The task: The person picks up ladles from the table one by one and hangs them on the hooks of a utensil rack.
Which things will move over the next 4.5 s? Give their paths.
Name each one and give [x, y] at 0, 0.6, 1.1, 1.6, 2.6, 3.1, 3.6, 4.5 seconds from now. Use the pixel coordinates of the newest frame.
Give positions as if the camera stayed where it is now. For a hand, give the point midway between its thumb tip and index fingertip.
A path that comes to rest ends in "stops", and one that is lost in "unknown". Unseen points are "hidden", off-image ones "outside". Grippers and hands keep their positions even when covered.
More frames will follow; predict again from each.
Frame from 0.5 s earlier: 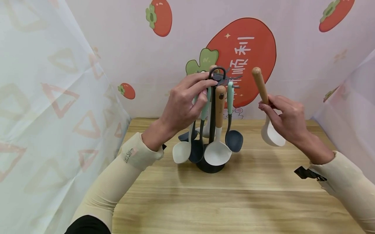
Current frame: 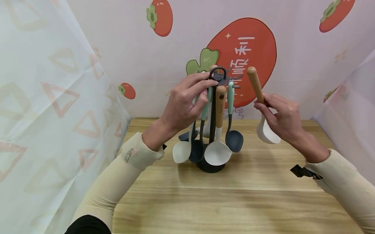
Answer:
white ladle with wooden handle: [261, 100] [256, 101] [250, 102] [244, 102] [238, 102] [237, 101] [236, 102] [233, 102]
right hand: [253, 103] [248, 102] [242, 102] [237, 103] [231, 102] [229, 103] stops

